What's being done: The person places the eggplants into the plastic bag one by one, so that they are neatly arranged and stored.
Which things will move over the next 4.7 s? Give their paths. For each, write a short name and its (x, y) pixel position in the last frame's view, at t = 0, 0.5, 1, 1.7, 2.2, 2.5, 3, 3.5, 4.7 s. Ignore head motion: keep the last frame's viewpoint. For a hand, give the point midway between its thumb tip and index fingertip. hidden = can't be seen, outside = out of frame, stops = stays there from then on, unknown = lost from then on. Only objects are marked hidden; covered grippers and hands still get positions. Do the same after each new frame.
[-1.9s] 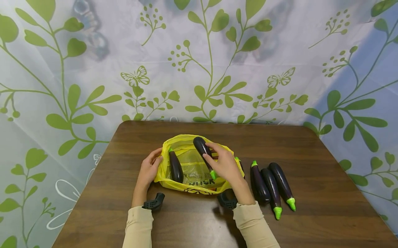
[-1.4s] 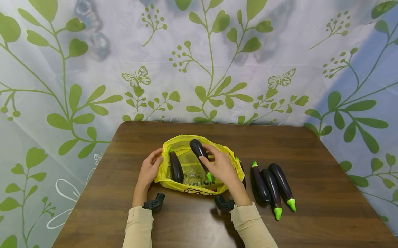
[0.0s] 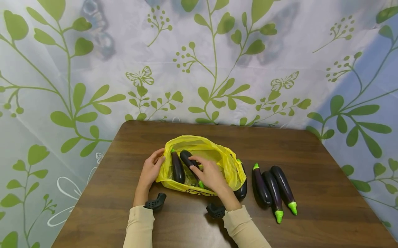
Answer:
right hand: (191, 163) (189, 166) (189, 168) (187, 167) (190, 165) (191, 164) (192, 165) (194, 162) (203, 157)

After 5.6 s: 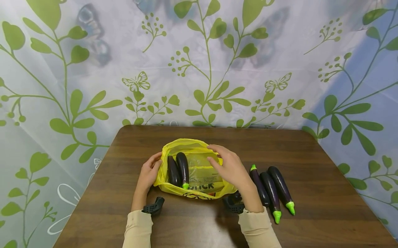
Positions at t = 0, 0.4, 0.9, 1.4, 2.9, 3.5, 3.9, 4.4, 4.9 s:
right hand: (210, 154) (215, 152) (223, 150) (230, 149) (239, 156) (239, 163) (238, 166) (238, 166) (240, 161)

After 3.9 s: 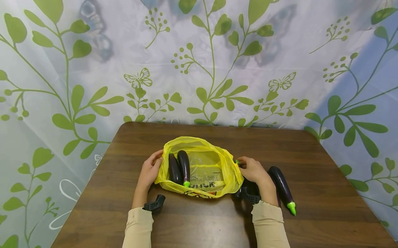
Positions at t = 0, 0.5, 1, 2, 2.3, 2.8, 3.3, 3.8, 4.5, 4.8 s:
dark purple eggplant: (241, 183) (241, 182) (242, 178) (247, 165) (246, 163) (246, 162) (243, 162) (236, 162) (229, 163) (226, 164)
right hand: (239, 165) (239, 165) (242, 161) (250, 148) (248, 146) (248, 144) (244, 145) (235, 145) (228, 147) (225, 148)

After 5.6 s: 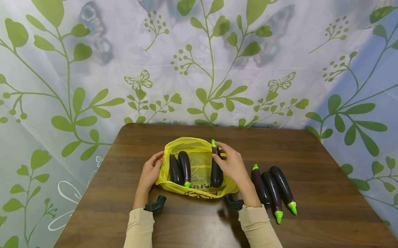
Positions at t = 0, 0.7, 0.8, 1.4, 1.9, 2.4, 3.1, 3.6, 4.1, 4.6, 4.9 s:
dark purple eggplant: (216, 165) (208, 166) (206, 167) (200, 170) (198, 172) (196, 173) stops
right hand: (216, 150) (209, 151) (209, 151) (202, 155) (200, 158) (197, 164) (195, 166) (197, 163) (203, 160) (213, 157) (219, 156)

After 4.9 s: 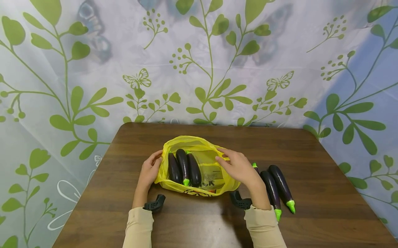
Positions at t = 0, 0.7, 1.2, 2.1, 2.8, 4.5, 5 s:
dark purple eggplant: (282, 186) (282, 186) (282, 186) (282, 186) (280, 183) (274, 172) (269, 167)
right hand: (218, 154) (233, 151) (245, 149) (266, 151) (279, 163) (275, 154) (268, 149)

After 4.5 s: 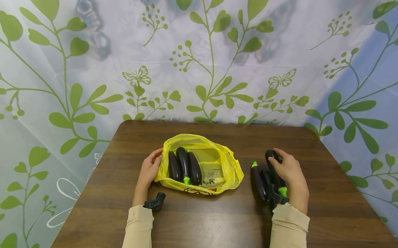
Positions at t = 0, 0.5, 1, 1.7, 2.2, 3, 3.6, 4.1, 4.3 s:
dark purple eggplant: (275, 172) (270, 167) (261, 163) (249, 161) (241, 161) (233, 161) (227, 162) (223, 162) (223, 161)
right hand: (276, 154) (270, 148) (261, 145) (248, 144) (238, 145) (229, 146) (225, 146) (222, 147) (221, 145)

